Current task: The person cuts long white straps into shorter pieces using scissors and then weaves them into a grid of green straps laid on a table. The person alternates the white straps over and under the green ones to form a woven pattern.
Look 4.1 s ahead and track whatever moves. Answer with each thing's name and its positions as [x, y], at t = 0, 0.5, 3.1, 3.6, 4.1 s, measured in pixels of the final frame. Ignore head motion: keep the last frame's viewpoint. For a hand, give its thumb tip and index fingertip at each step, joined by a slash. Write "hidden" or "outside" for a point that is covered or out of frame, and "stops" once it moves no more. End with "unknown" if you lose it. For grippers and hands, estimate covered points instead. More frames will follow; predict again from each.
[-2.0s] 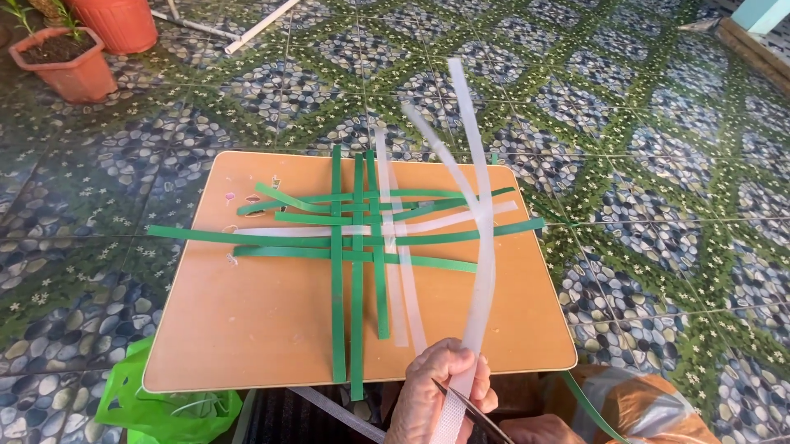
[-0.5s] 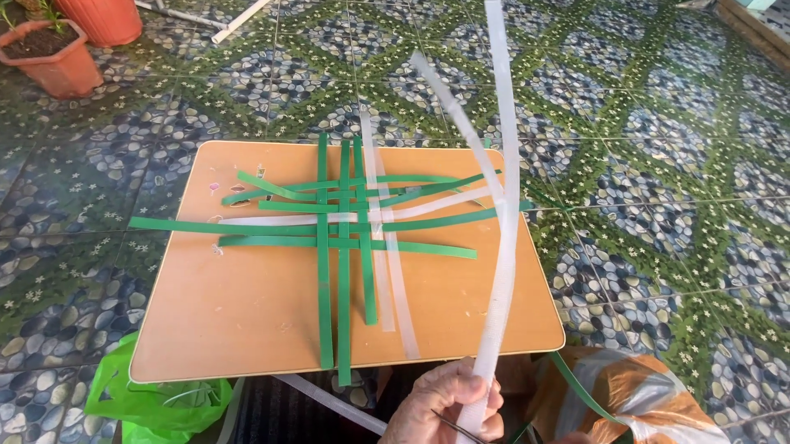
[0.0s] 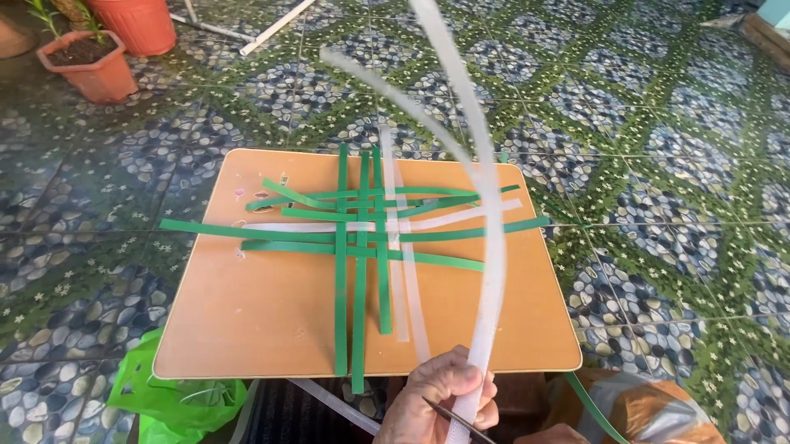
black scissors: hidden [477, 414] hidden hidden [570, 365]
bunch of white straps: [492, 222] [460, 224] [505, 205] [443, 207] [452, 188]
left hand: [479, 373]/[477, 382] [455, 344]/[457, 340] [486, 382]/[492, 392] [482, 361]/[482, 369] [472, 345]/[471, 372]

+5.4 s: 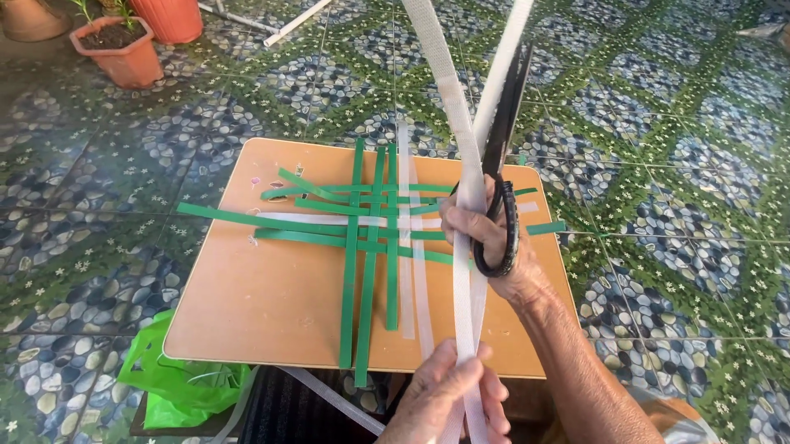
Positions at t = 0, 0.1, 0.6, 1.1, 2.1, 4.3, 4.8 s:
black scissors: [496, 166] [487, 172] [630, 207] [421, 337] [532, 42] [528, 99] [519, 99]
bunch of white straps: [470, 203] [464, 206] [424, 220] [416, 220] [331, 228] [360, 247] [319, 236]
left hand: [485, 352]/[488, 362] [462, 337]/[472, 346] [433, 326]/[450, 336] [422, 325]/[442, 319] [308, 314]/[317, 318] [286, 384]/[277, 421] [283, 364]/[268, 416]
right hand: [449, 216]/[461, 215] [437, 223]/[445, 237] [558, 269]/[578, 290] [386, 422]/[416, 377] [405, 126]/[456, 89] [444, 113]/[492, 102] [449, 136]/[470, 129]

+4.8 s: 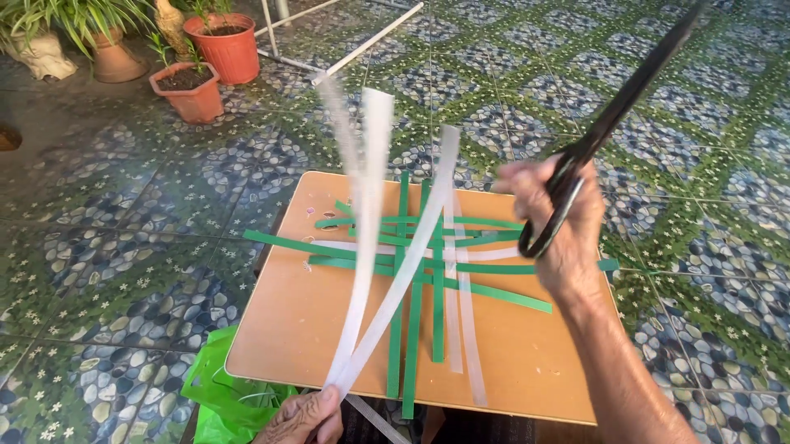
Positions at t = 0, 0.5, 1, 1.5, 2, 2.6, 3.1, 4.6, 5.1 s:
black scissors: [586, 148] [469, 199] [457, 199] [484, 188] [484, 184] [499, 189] [430, 229] [412, 300] [409, 420]
bunch of white straps: [374, 265] [380, 259] [380, 266] [396, 266] [411, 244] [388, 243] [386, 251] [239, 235] [336, 189]
left hand: [338, 388]/[323, 440] [344, 378]/[336, 430] [346, 380]/[337, 431] [351, 375]/[345, 433] [355, 367]/[352, 429] [355, 372]/[352, 410] [353, 360]/[355, 391] [249, 236]/[251, 286] [343, 185]/[347, 235]
right hand: [516, 179]/[536, 173] [419, 233]/[435, 235] [413, 230]/[433, 222] [420, 220]/[443, 211] [425, 210]/[452, 200] [455, 208]/[458, 219] [381, 267]/[408, 255] [417, 318]/[391, 338] outside/[432, 437]

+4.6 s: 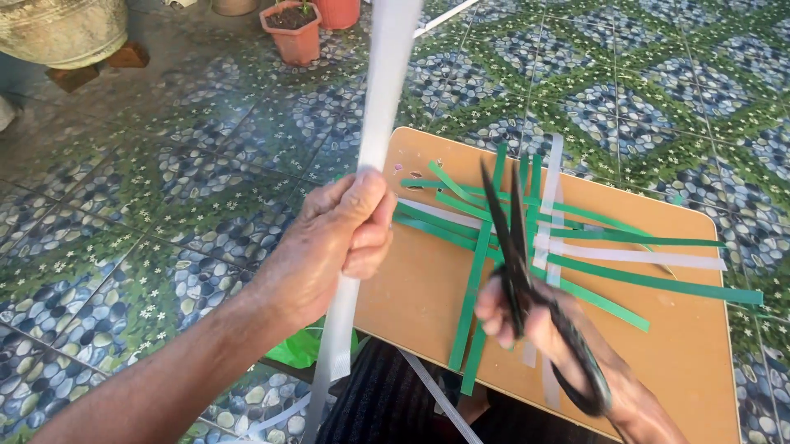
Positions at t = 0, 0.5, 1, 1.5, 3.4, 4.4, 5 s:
black scissors: [521, 281] [480, 399] [487, 382] [553, 443] outside [735, 106] [730, 109]
bunch of white straps: [370, 173] [483, 142] [528, 151] [650, 220] [439, 221] [492, 224] [487, 219]
left hand: [381, 176]/[371, 228] [495, 138]/[480, 195] [534, 157]/[522, 210] [657, 235]/[649, 292] [418, 257]/[427, 293] [442, 273]/[437, 301] [438, 271]/[445, 289]
right hand: [529, 302]/[483, 314] outside/[501, 422] [481, 425]/[504, 415] outside outside [732, 73]/[674, 98] [736, 85]/[684, 111]

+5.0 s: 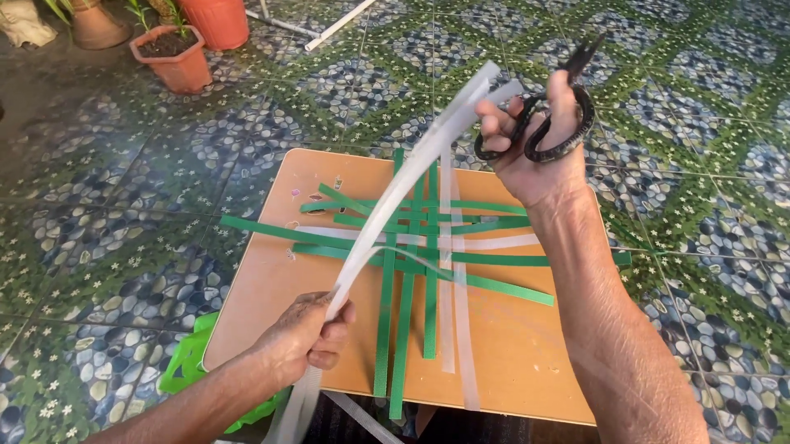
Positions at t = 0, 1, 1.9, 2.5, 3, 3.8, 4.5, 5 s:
black scissors: [552, 99] [480, 137] [481, 140] [487, 142] [492, 384] [451, 434] [470, 423] outside
bunch of white straps: [368, 241] [362, 239] [380, 232] [374, 221] [336, 171] [453, 180] [465, 180] [527, 218]
left hand: [340, 300]/[348, 318] [336, 282]/[354, 312] [359, 271]/[378, 303] [366, 260]/[350, 294] [329, 163]/[329, 226] [442, 182]/[444, 242] [458, 180]/[456, 236] [513, 222]/[504, 275]
right hand: [550, 76]/[518, 105] [415, 172]/[442, 171] [425, 158]/[448, 156] [455, 150]/[444, 175] [504, 429]/[480, 408] outside/[481, 439] outside/[509, 435] outside

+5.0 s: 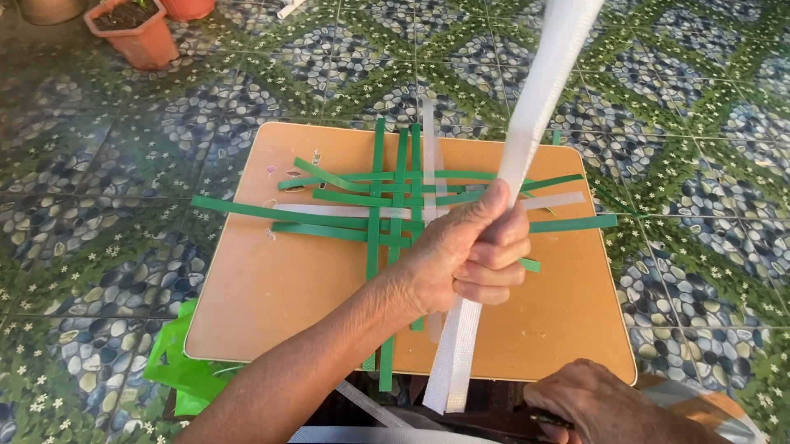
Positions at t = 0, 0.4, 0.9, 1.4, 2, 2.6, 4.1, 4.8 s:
black scissors: [512, 423] [486, 403] [455, 380] [413, 201] [492, 157] [694, 264] [600, 271] [582, 272]
bunch of white straps: [511, 179] [364, 158] [146, 222] [374, 270] [381, 230] [382, 178] [564, 285] [563, 274]
left hand: [496, 184]/[488, 241] [357, 156]/[385, 212] [135, 231]/[169, 303] [355, 331]/[350, 387] [353, 286]/[364, 324] [370, 203]/[388, 251] [561, 300]/[556, 327] [536, 309]/[530, 309]
right hand: [550, 410]/[560, 432] [596, 433]/[614, 425] [447, 399]/[458, 417] [367, 264]/[361, 230] [442, 200]/[442, 197] [669, 287]/[682, 306] [594, 290]/[605, 318] [573, 289]/[592, 303]

